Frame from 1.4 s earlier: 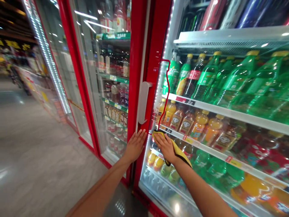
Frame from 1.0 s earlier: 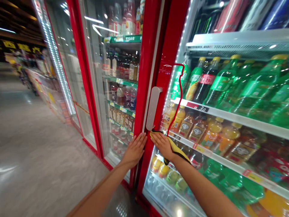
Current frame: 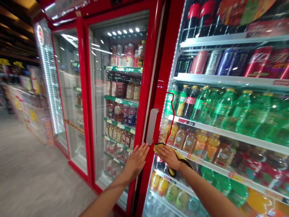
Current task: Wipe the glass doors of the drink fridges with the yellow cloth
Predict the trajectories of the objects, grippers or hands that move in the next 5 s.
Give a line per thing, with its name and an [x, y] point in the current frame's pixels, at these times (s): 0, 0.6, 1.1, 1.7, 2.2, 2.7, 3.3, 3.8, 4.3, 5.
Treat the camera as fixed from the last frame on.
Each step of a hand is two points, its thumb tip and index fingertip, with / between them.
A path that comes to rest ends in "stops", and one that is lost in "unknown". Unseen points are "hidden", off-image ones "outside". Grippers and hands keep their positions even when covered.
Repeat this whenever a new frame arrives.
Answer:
yellow cloth with black trim: [172, 157] [164, 132] [173, 134] [175, 149] [184, 149] [204, 162] [243, 174] [271, 188] outside outside
left hand: [144, 159]/[150, 148] [145, 152]/[150, 140] [138, 151]/[146, 139] [153, 147]/[160, 136] [158, 149]/[164, 139] [172, 157]/[182, 148] [192, 160]/[204, 152] [209, 167]/[224, 161] [228, 173]/[250, 172] [268, 191]/outside
right hand: [161, 155]/[154, 152] [153, 131]/[146, 127] [163, 135]/[156, 130] [169, 149]/[162, 143] [178, 149]/[172, 140] [199, 160]/[191, 149] [236, 171]/[233, 157] [264, 187]/[264, 171] outside outside

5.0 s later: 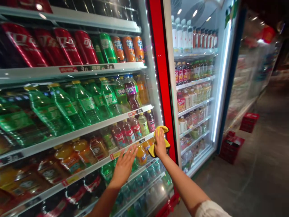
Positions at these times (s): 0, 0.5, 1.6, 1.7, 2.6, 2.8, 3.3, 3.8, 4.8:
yellow cloth with black trim: [159, 140] [166, 139] [165, 134] [158, 133] [136, 150] [123, 168] [99, 187] [76, 195] [46, 183]
left hand: [131, 161]/[138, 149] [139, 156]/[146, 145] [126, 166]/[133, 151] [121, 171]/[130, 153] [84, 195]/[82, 179] [73, 204]/[67, 189] outside outside outside
right hand: [160, 142]/[158, 130] [166, 138]/[168, 126] [159, 136]/[157, 126] [151, 135]/[150, 126] [126, 152]/[114, 149] [111, 169]/[94, 172] [84, 190]/[57, 203] [49, 209]/outside [43, 191]/[36, 195]

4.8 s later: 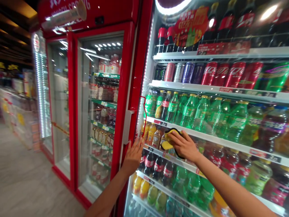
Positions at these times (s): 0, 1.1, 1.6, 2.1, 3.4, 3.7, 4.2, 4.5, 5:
yellow cloth with black trim: [173, 141] [148, 130] [144, 115] [133, 117] [144, 131] [150, 115] [162, 126] [166, 140] [180, 155]
left hand: [142, 153]/[145, 142] [123, 147]/[130, 137] [123, 144]/[130, 134] [115, 141]/[120, 130] [122, 131]/[127, 120] [129, 129]/[133, 119] [142, 129]/[147, 120] [144, 133]/[149, 125] [158, 138]/[164, 130]
right hand: [172, 144]/[168, 143] [143, 138]/[139, 134] [140, 124]/[136, 118] [131, 126]/[127, 122] [140, 134]/[136, 127] [147, 121]/[143, 115] [160, 133]/[156, 126] [165, 142]/[161, 136] [180, 156]/[174, 148]

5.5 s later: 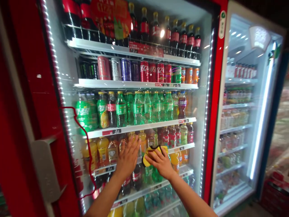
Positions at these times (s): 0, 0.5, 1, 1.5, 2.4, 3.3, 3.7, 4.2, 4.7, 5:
yellow cloth with black trim: [154, 156] [175, 150] [191, 133] [199, 131] [207, 120] [209, 121] [210, 106] [203, 108] [200, 109] [197, 110]
left hand: [137, 152]/[141, 140] [143, 156]/[147, 143] [158, 151]/[163, 140] [169, 147]/[174, 137] [189, 138]/[195, 129] [191, 135]/[196, 126] [188, 133]/[191, 124] [182, 133]/[186, 123] [182, 130]/[186, 119] [198, 121]/[204, 110]
right hand: [151, 157]/[145, 154] [169, 153]/[171, 143] [186, 141]/[187, 130] [194, 139]/[195, 127] [206, 128]/[200, 120] [208, 128]/[205, 118] [205, 113]/[205, 104] [200, 115]/[197, 107] [198, 113]/[195, 106] [209, 111]/[203, 105]

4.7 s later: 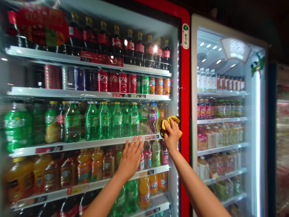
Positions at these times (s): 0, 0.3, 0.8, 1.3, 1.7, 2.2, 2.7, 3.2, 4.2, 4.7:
yellow cloth with black trim: [170, 127] [161, 130] [158, 127] [138, 120] [134, 124] [125, 136] [98, 138] [60, 140] outside outside
left hand: [141, 154]/[145, 141] [160, 144]/[163, 131] [165, 139]/[166, 129] [148, 132]/[147, 122] [141, 137]/[142, 126] [131, 147]/[132, 136] [105, 148]/[106, 136] [75, 150]/[69, 137] [9, 160]/outside [1, 147]/outside
right hand: [168, 132]/[164, 124] [175, 132]/[173, 122] [183, 141]/[179, 137] [168, 141]/[165, 138] [158, 141]/[154, 132] [148, 148]/[145, 139] [130, 153]/[128, 143] [105, 155]/[100, 144] [54, 164]/[35, 156] [45, 161]/[27, 154]

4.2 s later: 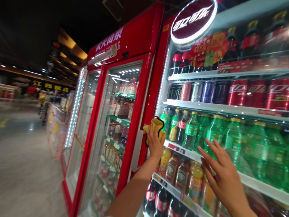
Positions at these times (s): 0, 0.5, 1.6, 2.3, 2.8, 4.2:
yellow cloth with black trim: [154, 130] [153, 123] [157, 118] [163, 105] [167, 107] [222, 136]
left hand: [165, 137]/[159, 127] [162, 127]/[156, 118] [165, 124]/[163, 114] [174, 112]/[171, 103] [180, 114]/[177, 104] [235, 148]/[245, 138]
right hand: [205, 162]/[197, 148] [198, 154]/[190, 142] [190, 142]/[181, 138] [214, 148]/[203, 140] [229, 158]/[216, 149] outside

